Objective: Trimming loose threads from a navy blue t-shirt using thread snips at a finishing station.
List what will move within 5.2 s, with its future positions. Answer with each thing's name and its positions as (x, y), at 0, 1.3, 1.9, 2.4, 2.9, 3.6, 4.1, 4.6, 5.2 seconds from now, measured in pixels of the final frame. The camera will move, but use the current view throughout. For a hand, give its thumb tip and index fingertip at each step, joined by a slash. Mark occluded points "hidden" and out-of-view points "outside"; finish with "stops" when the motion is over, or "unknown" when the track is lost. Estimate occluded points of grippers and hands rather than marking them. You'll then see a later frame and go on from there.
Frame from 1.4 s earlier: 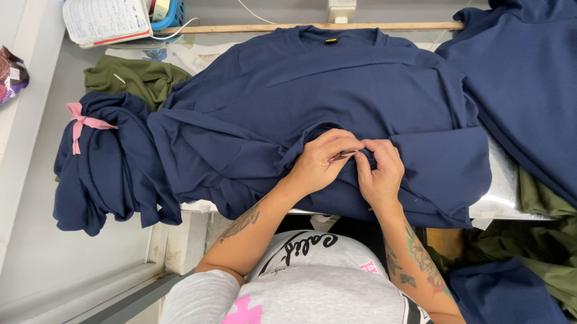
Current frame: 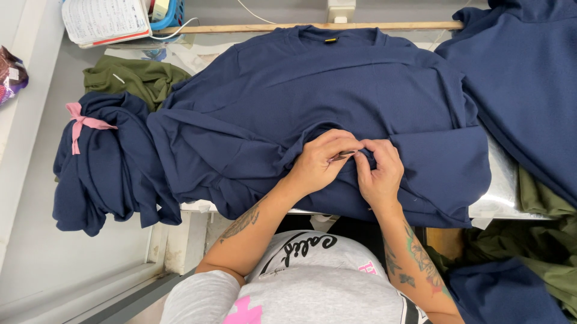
pink thread snips: (344, 155) (345, 154) (351, 157) (355, 160) (347, 160) (244, 92) hidden hidden (179, 120)
pale yellow cigarette pack: (160, 9) (160, 9) (160, 9) (160, 9) (160, 9) (160, 9) (160, 9) outside outside
navy blue t-shirt: (302, 167) (302, 167) (282, 150) (313, 169) (302, 165) (309, 168) (282, 162) stops
left hand: (353, 148)/(363, 147) (353, 149)/(362, 148) (353, 143)/(361, 135) (364, 159)/(371, 151) (354, 158)/(359, 151) (273, 97)/(254, 62) (203, 105)/(202, 106) (169, 7)/outside outside
right hand: (357, 148)/(359, 143) (356, 149)/(359, 144) (348, 136)/(351, 132) (373, 157)/(372, 155) (358, 156)/(363, 151) (377, 139)/(382, 134) (297, 48)/(296, 39) (207, 49)/(207, 43) (264, 47)/(266, 33)

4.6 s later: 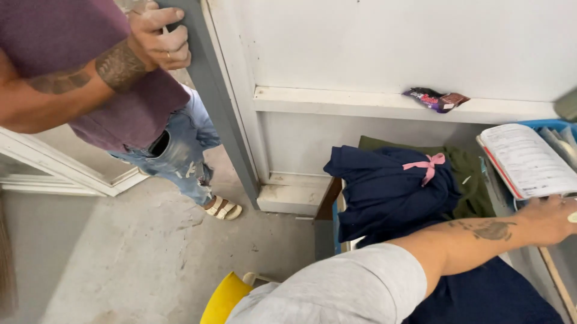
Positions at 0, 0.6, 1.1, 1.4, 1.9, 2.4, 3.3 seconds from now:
pale yellow cigarette pack: outside outside outside outside outside (430, 178) (158, 119)
left hand: outside outside outside outside outside (431, 193)/(423, 174) (172, 125)/(157, 130)
right hand: (554, 281)/(558, 277) outside outside outside outside outside/(564, 323) outside

